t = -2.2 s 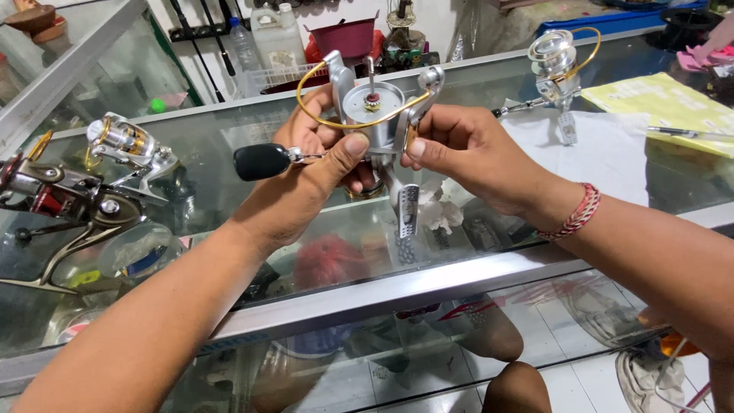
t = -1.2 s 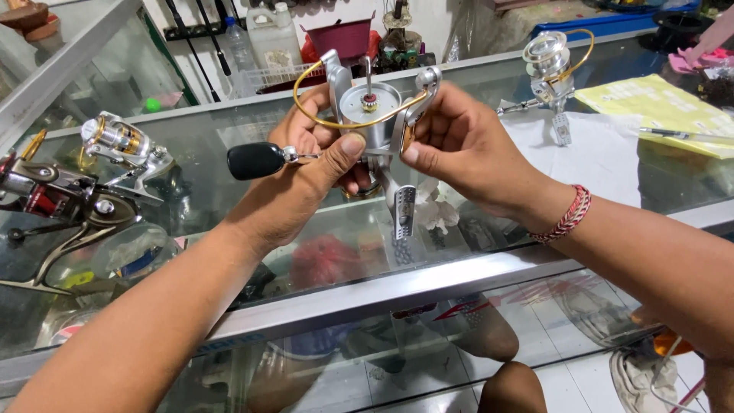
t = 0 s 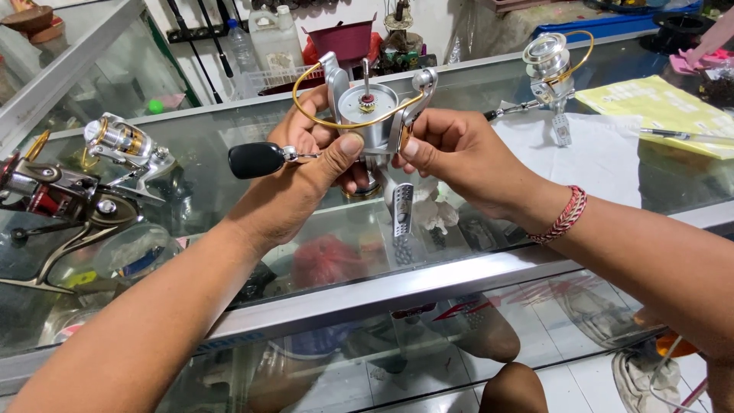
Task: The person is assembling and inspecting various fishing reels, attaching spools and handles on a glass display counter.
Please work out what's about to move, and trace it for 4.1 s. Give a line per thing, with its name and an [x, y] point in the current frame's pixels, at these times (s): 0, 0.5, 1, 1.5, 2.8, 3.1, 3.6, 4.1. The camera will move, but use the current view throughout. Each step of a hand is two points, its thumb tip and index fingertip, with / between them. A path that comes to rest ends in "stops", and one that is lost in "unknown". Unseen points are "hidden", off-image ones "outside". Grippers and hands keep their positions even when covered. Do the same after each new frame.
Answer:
silver reel body with gold bail: [368, 124] [370, 126] [370, 126] [371, 126] [315, 85] [323, 96] [353, 103] [367, 95]
reel handle with black knob: [274, 157] [275, 158] [274, 158] [273, 158] [246, 132] [270, 143] [302, 156] [308, 134]
left hand: [359, 142]/[354, 98] [362, 144]/[354, 97] [362, 145]/[354, 96] [361, 145]/[351, 93] [310, 97]/[296, 66] [322, 105]/[297, 64] [358, 146]/[305, 51] [343, 140]/[337, 103]
right hand: [404, 146]/[402, 157] [403, 154]/[392, 142] [403, 154]/[401, 147] [405, 155]/[396, 139] [400, 158]/[399, 154] [417, 180]/[382, 135] [402, 182]/[389, 178] [410, 168]/[398, 166]

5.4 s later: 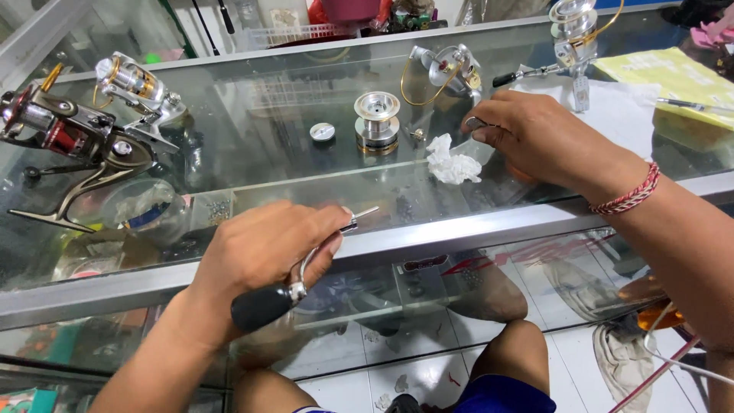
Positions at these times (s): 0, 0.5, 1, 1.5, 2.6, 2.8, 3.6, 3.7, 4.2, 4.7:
silver reel body with gold bail: [455, 73] [450, 88] [442, 75] stops
reel handle with black knob: [300, 275] [341, 220] [381, 155] [383, 136] [380, 170] [386, 168] [392, 168] [395, 159] [309, 95] [318, 176]
crumpled white tissue: [453, 162] [453, 162] hidden hidden [424, 166] [428, 169] [433, 169] [442, 159] [455, 166] [455, 166]
left hand: [330, 229]/[345, 223] [361, 182]/[367, 191] [386, 161]/[406, 158] [382, 144]/[398, 140] [400, 179]/[400, 177] [397, 171]/[391, 186] [398, 173]/[390, 186] [396, 165]/[385, 181] [319, 73]/[316, 100] [359, 133]/[344, 156]
right hand: [480, 132]/[467, 128] [477, 145]/[464, 123] [411, 148]/[404, 132] [415, 144]/[412, 115] [420, 171]/[420, 160] [425, 171]/[425, 165] [423, 178]/[421, 171] [433, 169]/[428, 164] [438, 153]/[441, 148] [483, 154]/[466, 127]

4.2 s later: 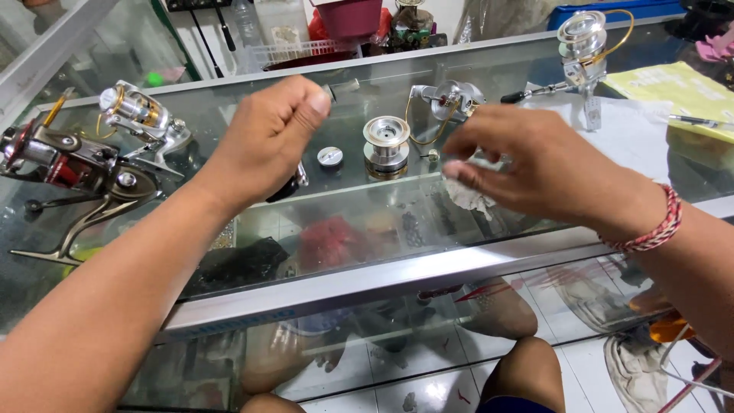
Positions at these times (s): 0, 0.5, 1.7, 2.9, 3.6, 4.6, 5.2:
silver reel body with gold bail: [454, 101] [454, 101] [435, 116] [366, 132] [347, 130] [348, 135] [359, 142]
reel handle with black knob: [315, 120] [326, 203] [365, 172] hidden [294, 229] [297, 226] [312, 238]
small metal handle screw: [431, 156] [431, 156] [431, 156] [431, 156] [431, 156] [428, 131] [399, 160]
left hand: [326, 99]/[323, 125] [368, 158]/[352, 181] [380, 173]/[367, 160] [408, 184]/[371, 83] [363, 134]/[361, 133] [364, 132]/[368, 133] [370, 138]/[371, 138]
right hand: [449, 176]/[452, 170] [493, 173]/[475, 145] [541, 174]/[519, 175] [407, 252]/[397, 248] [634, 345]/[654, 376] [429, 140]/[418, 127] [402, 173]/[408, 156]

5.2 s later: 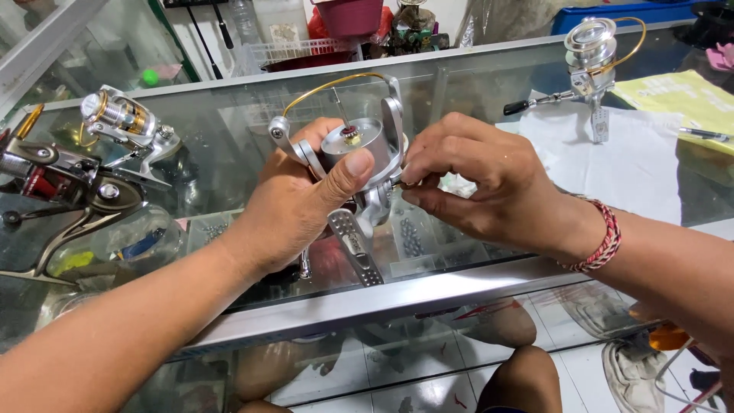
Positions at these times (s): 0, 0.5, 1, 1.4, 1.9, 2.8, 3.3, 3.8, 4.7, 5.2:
silver reel body with gold bail: [357, 158] [356, 156] [360, 160] [361, 162] [369, 170] [366, 168] [365, 165] [364, 165] [368, 166] [362, 154]
small metal handle screw: [399, 180] [405, 174] [403, 176] [403, 179] [409, 192] [405, 190] [407, 188] [404, 185] [406, 186] [403, 178]
left hand: [368, 159]/[370, 155] [371, 165]/[363, 141] [379, 175]/[365, 144] [381, 177]/[365, 150] [388, 190]/[382, 153] [385, 185]/[382, 150] [383, 183]/[380, 149] [382, 183]/[377, 151] [388, 183]/[382, 151] [380, 172]/[367, 140]
right hand: [402, 194]/[409, 177] [406, 191]/[404, 168] [405, 193]/[404, 171] [400, 201]/[399, 181] [406, 207]/[434, 210] [402, 217]/[408, 191] [405, 205]/[421, 194] [408, 200]/[435, 218] [407, 196]/[433, 214] [402, 210]/[406, 181]

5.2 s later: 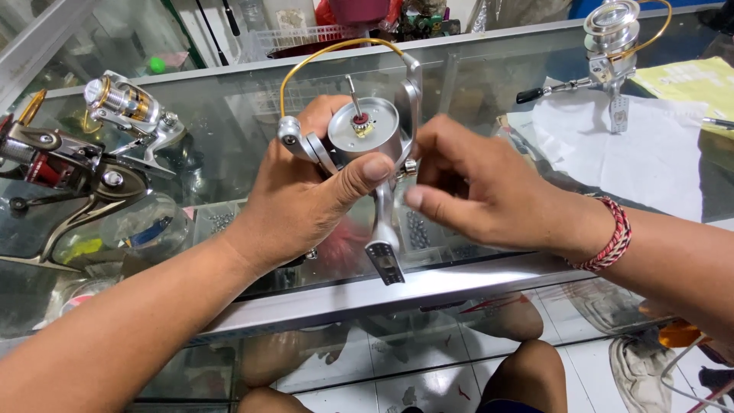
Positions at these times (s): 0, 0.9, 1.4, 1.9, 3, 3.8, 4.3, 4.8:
left hand: [385, 160]/[373, 126] [383, 160]/[376, 129] [383, 160]/[379, 131] [382, 163]/[375, 130] [380, 157]/[372, 124] [394, 170]/[388, 136] [387, 164]/[375, 126] [388, 163]/[376, 125]
right hand: [409, 200]/[413, 170] [413, 211]/[405, 184] [412, 214]/[403, 180] [413, 214]/[404, 188] [411, 204]/[409, 190] [419, 174]/[432, 208] [413, 200]/[413, 188] [415, 182]/[406, 171]

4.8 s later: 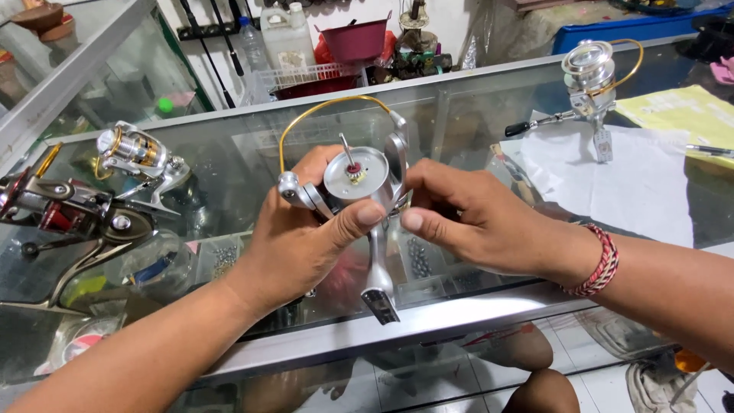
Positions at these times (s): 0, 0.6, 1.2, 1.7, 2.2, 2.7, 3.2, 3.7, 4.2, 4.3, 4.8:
silver reel body with gold bail: [360, 189] [366, 195] [370, 197] [365, 192] [313, 154] [357, 198] [366, 210] [274, 116] [293, 142] [314, 161] [341, 185]
reel handle with black knob: [309, 294] [311, 301] [314, 303] [313, 306] [271, 265] [267, 282] [269, 287] [241, 244] [232, 251] [236, 257] [243, 258]
silver and gold spool: hidden hidden hidden hidden [380, 188] [432, 181] [448, 191] [443, 181] stops
left hand: [378, 206]/[368, 168] [385, 212]/[376, 172] [389, 214]/[381, 178] [382, 207]/[380, 177] [328, 165]/[326, 145] [373, 225]/[368, 191] [377, 245]/[376, 199] [281, 122]/[291, 109] [313, 160]/[309, 146] [329, 186]/[325, 164] [353, 212]/[349, 174]
right hand: [406, 221]/[397, 210] [403, 228]/[421, 231] [404, 225]/[444, 238] [406, 230]/[406, 232] [392, 212]/[366, 167] [421, 164]/[431, 164] [437, 152]/[443, 148] [382, 222]/[353, 202] [383, 223]/[352, 226] [396, 236]/[371, 233] [404, 250]/[381, 233]

